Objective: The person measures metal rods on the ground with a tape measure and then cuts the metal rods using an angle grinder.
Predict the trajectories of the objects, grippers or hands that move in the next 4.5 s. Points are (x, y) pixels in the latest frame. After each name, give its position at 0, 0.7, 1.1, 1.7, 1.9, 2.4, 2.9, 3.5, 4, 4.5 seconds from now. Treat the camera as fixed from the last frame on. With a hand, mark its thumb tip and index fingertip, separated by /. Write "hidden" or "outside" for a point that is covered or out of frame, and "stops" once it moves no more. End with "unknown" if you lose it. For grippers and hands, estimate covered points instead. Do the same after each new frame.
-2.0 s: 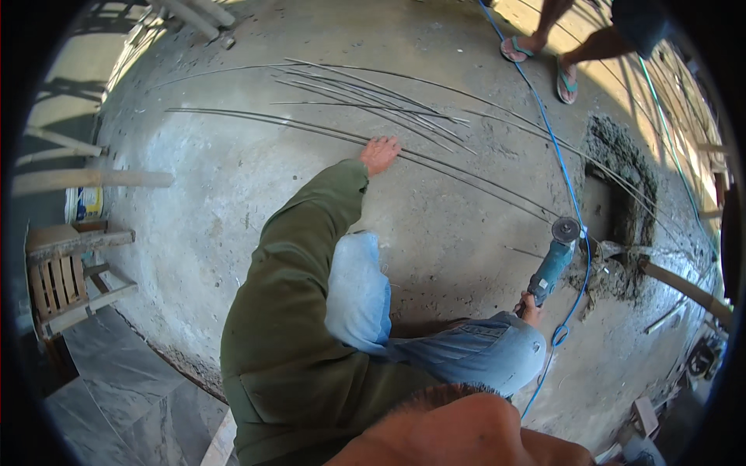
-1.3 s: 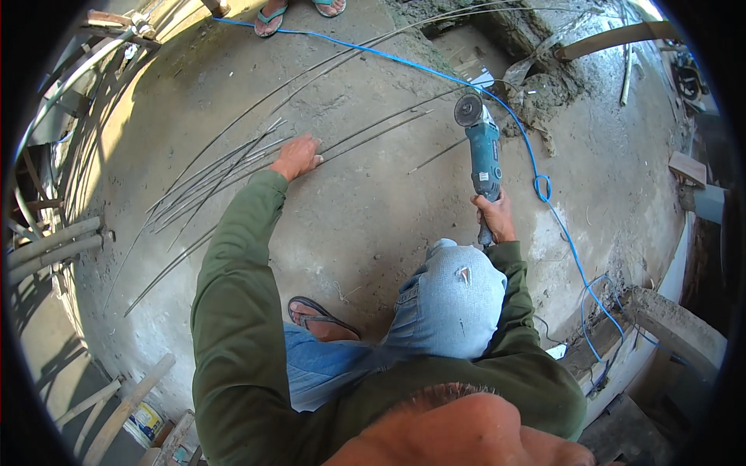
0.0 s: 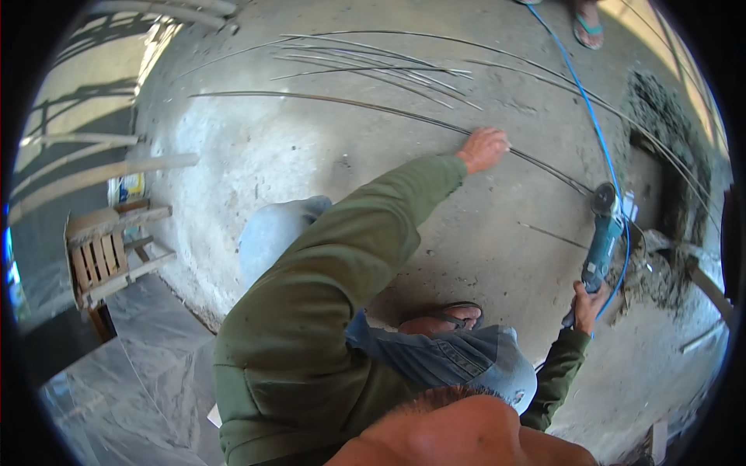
teal angle grinder: (601, 245) (606, 247) (598, 245) (596, 235) (596, 233) (597, 235) (606, 269) (597, 279) (596, 273) (597, 269)
pair of long thin metal rods: (425, 119) (420, 117) (451, 127) (451, 128) (451, 127) (451, 127) (462, 137) (457, 147) stops
left hand: (504, 149)/(503, 148) (504, 148)/(504, 147) (496, 143)/(494, 141) (493, 143)/(493, 139) (493, 143)/(492, 140) (495, 143)/(493, 139) (493, 150)/(493, 144) (490, 161)/(494, 155) stops
right hand: (579, 282)/(588, 276) (581, 283)/(591, 276) (578, 281)/(588, 275) (576, 273)/(585, 270) (576, 272)/(585, 268) (578, 271)/(589, 268) (576, 305)/(588, 299) (567, 316)/(579, 307) (570, 313)/(580, 304) (571, 310)/(582, 302)

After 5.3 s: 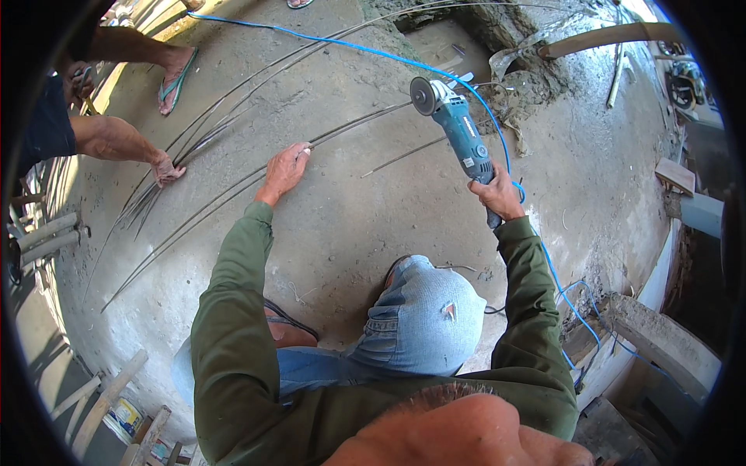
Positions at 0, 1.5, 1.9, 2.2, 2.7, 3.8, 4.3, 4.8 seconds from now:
pair of long thin metal rods: (275, 165) (242, 187) (245, 186) (258, 174) (275, 168) stops

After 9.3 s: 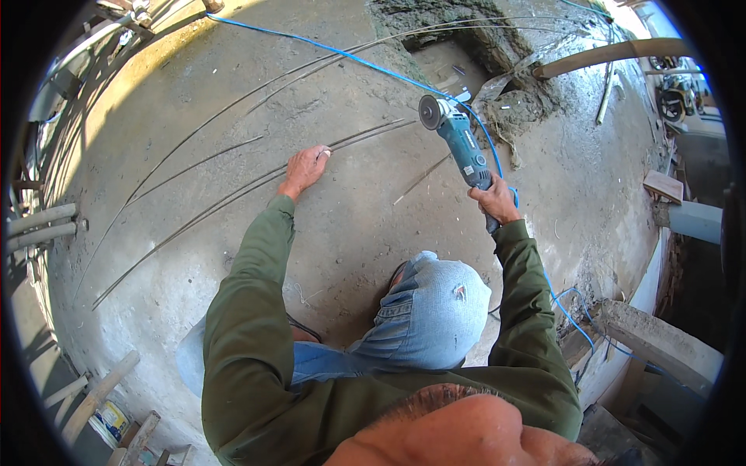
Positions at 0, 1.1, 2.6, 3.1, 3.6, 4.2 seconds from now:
teal angle grinder: (462, 144) (474, 160) (463, 229) (468, 231) (467, 234) (469, 237)
pair of long thin metal rods: (290, 167) (284, 162) (265, 172) (264, 166) (248, 144) (226, 123)
left hand: (327, 154)/(326, 151) (318, 150)/(316, 142) (277, 168)/(276, 162) (273, 163)/(270, 159) (257, 141)/(255, 134) (236, 121)/(233, 116)
right hand: (472, 192)/(477, 182) (474, 205)/(481, 196) (466, 258)/(464, 264) (469, 262)/(463, 265) (459, 268)/(460, 268) (457, 271)/(471, 271)

